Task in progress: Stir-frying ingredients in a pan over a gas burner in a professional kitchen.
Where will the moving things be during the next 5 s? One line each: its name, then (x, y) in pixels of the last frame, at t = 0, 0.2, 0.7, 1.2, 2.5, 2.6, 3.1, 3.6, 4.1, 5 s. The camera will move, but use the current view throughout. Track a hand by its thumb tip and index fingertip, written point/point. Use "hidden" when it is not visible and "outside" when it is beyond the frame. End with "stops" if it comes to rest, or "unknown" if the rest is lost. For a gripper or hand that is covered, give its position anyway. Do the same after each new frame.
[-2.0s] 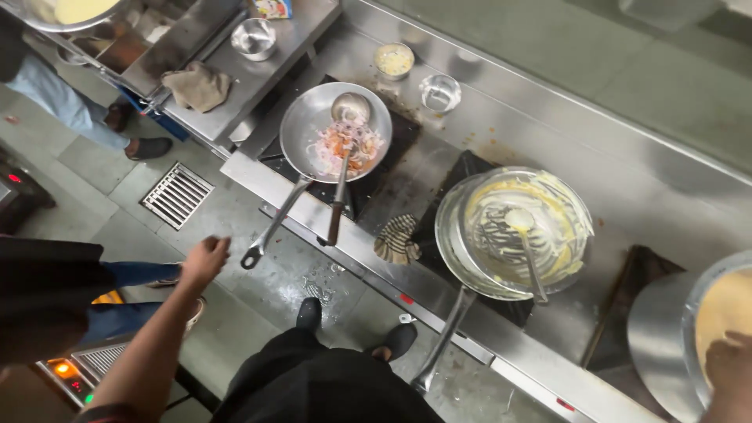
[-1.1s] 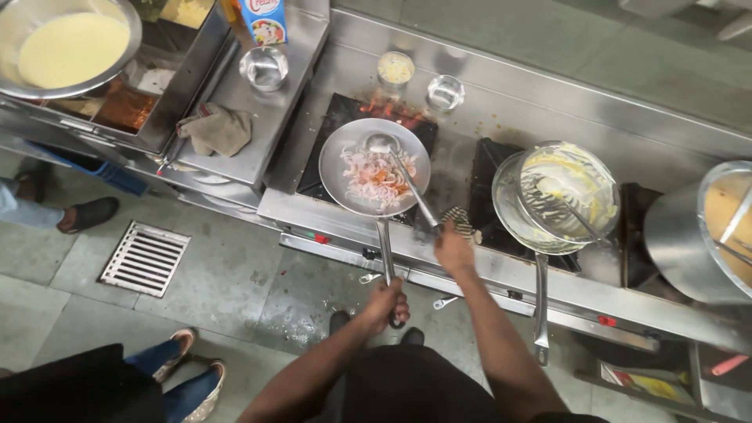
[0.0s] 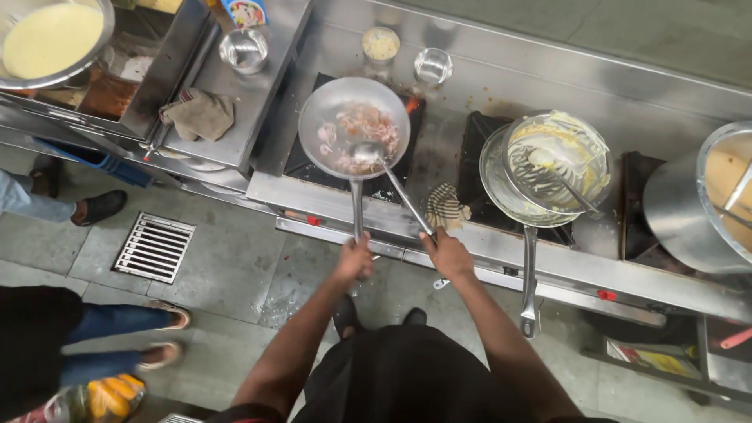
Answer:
steel frying pan: (354, 130) (360, 161) (365, 159) (374, 146) (364, 139) (370, 160) (370, 125) (367, 136) (368, 162) (366, 126)
long steel ladle: (397, 188) (386, 197) (391, 163) (393, 193) (386, 190) (391, 185) (400, 186) (397, 188) (398, 183) (395, 193)
left hand: (374, 243)/(372, 254) (391, 260)/(392, 277) (364, 268)/(360, 277) (404, 251)/(405, 254) (389, 238)/(389, 246) (398, 254)/(399, 255) (381, 226)/(384, 233) (383, 235)/(381, 248) (391, 258)/(393, 261) (364, 233)/(368, 241)
right hand: (421, 236)/(434, 236) (414, 243)/(425, 243) (432, 201)/(444, 196) (422, 241)/(433, 249) (416, 237)/(427, 233) (417, 234)/(427, 232) (416, 234)/(426, 234) (420, 236)/(431, 238) (412, 234)/(423, 240) (415, 243)/(425, 246)

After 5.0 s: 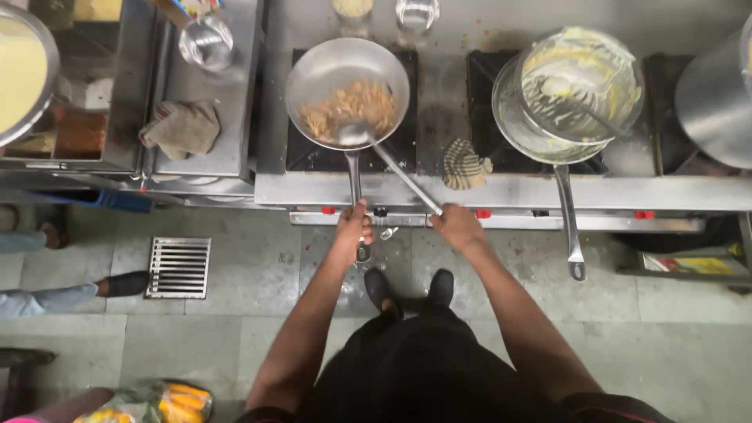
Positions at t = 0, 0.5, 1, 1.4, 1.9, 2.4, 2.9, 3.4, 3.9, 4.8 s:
steel frying pan: (348, 96) (355, 145) (368, 122) (364, 126) (358, 145) (357, 109) (350, 124) (363, 145) (376, 113) (344, 100)
long steel ladle: (398, 172) (396, 166) (390, 167) (406, 147) (388, 164) (415, 136) (417, 146) (406, 163) (392, 165) (392, 170)
left hand: (370, 216)/(376, 223) (396, 238)/(396, 244) (385, 227)/(385, 233) (356, 237)/(352, 244) (320, 257)/(320, 255) (410, 221)/(404, 219) (399, 232)/(398, 233) (409, 243)/(408, 248) (374, 232)/(376, 230) (357, 223)/(355, 230)
right hand: (428, 219)/(438, 219) (419, 216)/(431, 215) (427, 218)/(438, 215) (421, 191)/(427, 199) (456, 172)/(453, 165) (436, 188)/(442, 193) (446, 189)/(452, 183) (435, 209)/(442, 206) (427, 219)/(436, 217) (413, 221)/(424, 221)

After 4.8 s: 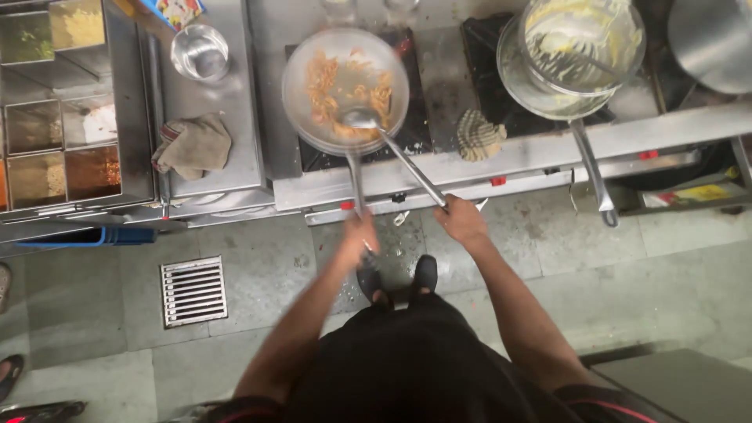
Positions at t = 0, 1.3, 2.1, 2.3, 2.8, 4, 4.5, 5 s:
steel frying pan: (345, 94) (354, 120) (356, 134) (356, 102) (361, 142) (358, 108) (363, 121) (349, 99)
long steel ladle: (404, 159) (394, 154) (449, 133) (449, 135) (453, 144) (447, 161) (436, 154) (402, 161)
left hand: (378, 217)/(377, 225) (396, 223)/(396, 229) (396, 243)/(394, 252) (388, 212)/(387, 223) (411, 237)/(412, 247) (394, 203)/(395, 216) (400, 222)/(399, 232) (386, 203)/(386, 210)
right hand: (434, 206)/(443, 204) (426, 201)/(434, 197) (470, 203)/(472, 209) (469, 202)/(471, 209) (470, 205)/(473, 210) (468, 217)/(470, 218) (459, 212)/(462, 216) (445, 201)/(452, 197)

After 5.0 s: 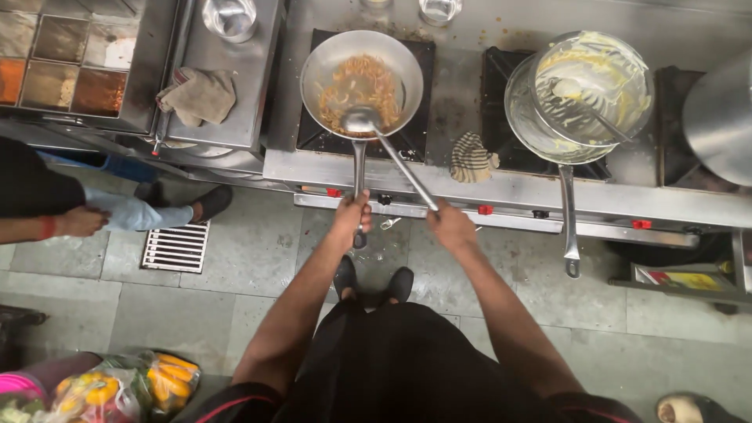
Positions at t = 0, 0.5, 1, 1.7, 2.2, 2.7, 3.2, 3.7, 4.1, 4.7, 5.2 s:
steel frying pan: (362, 88) (349, 103) (354, 117) (355, 110) (372, 125) (355, 79) (357, 110) (350, 90) (338, 85) stops
long steel ladle: (397, 161) (399, 163) (391, 152) (407, 158) (398, 159) (395, 155) (391, 155) (432, 137) (396, 109) (445, 148) (432, 150)
left hand: (371, 196)/(371, 204) (367, 219)/(364, 228) (376, 232)/(373, 246) (370, 226)/(366, 230) (386, 234)/(386, 237) (355, 198)/(355, 198) (343, 217)/(342, 218) (368, 204)/(364, 204) (376, 195)/(385, 205) (342, 198)/(349, 200) (342, 200)/(344, 196)
right hand: (428, 211)/(438, 208) (415, 213)/(426, 213) (403, 211)/(414, 214) (415, 214)/(426, 215) (419, 212)/(428, 209) (425, 211)/(433, 209) (435, 190)/(444, 184) (454, 186)/(463, 188) (413, 160)/(424, 168) (459, 203)/(472, 210) (444, 206)/(458, 212)

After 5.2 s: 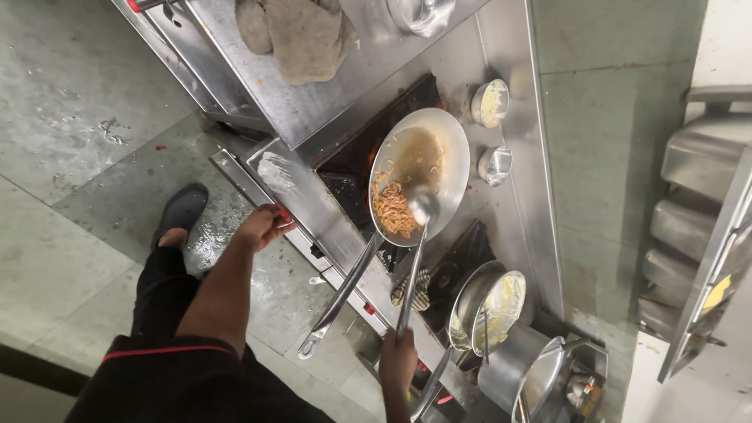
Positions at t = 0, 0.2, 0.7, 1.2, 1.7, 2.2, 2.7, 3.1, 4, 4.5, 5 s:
steel frying pan: (418, 180) (418, 180) (418, 180) (447, 176) (552, 139) (499, 192) (457, 183) (436, 166) (435, 180) (432, 173) (431, 179)
long steel ladle: (415, 268) (415, 281) (415, 272) (441, 261) (473, 275) (483, 296) (496, 280) (507, 217) (447, 227) (404, 267) (408, 226)
left hand: (280, 209)/(284, 206) (290, 214)/(283, 201) (329, 253)/(331, 272) (396, 313)/(383, 310) (425, 288)/(419, 287) (399, 298)/(392, 297) (386, 284)/(369, 283) (363, 280)/(351, 284) (349, 288)/(340, 287) (344, 281)/(335, 279) (334, 276)/(326, 273)
right hand: (392, 329)/(395, 337) (399, 345)/(404, 355) (419, 338)/(426, 336) (432, 321)/(435, 319) (429, 318)/(425, 326) (466, 331)/(461, 344) (487, 306)/(483, 314) (485, 236)/(481, 241) (439, 283)/(446, 281) (396, 330)/(407, 321) (398, 291)/(403, 283)

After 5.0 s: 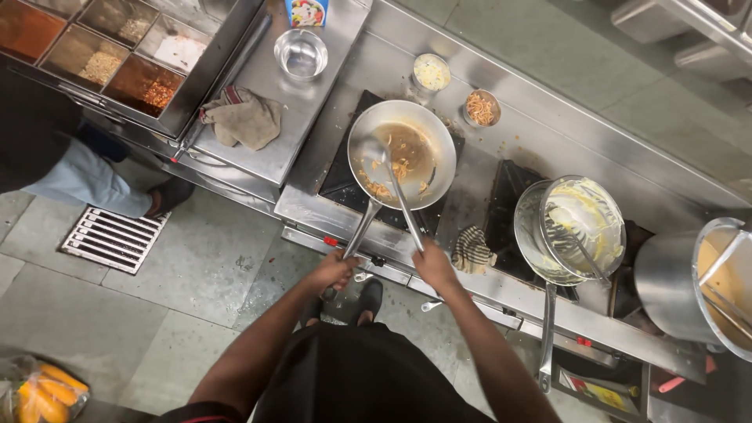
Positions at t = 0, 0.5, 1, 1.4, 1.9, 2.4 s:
steel frying pan: (402, 156) (395, 161) (388, 159) (388, 160) (407, 137) (443, 95)
long steel ladle: (399, 197) (426, 195) (414, 185) (409, 179) (453, 220) (403, 199)
left hand: (359, 260)/(355, 261) (352, 267)/(348, 268) (357, 265)/(349, 272) (359, 265)/(352, 269) (352, 256)/(353, 255) (366, 216)/(363, 212)
right hand: (419, 251)/(424, 245) (440, 249)/(448, 247) (425, 241)/(432, 238) (422, 234)/(430, 234) (453, 276)/(459, 282) (384, 236)/(385, 243)

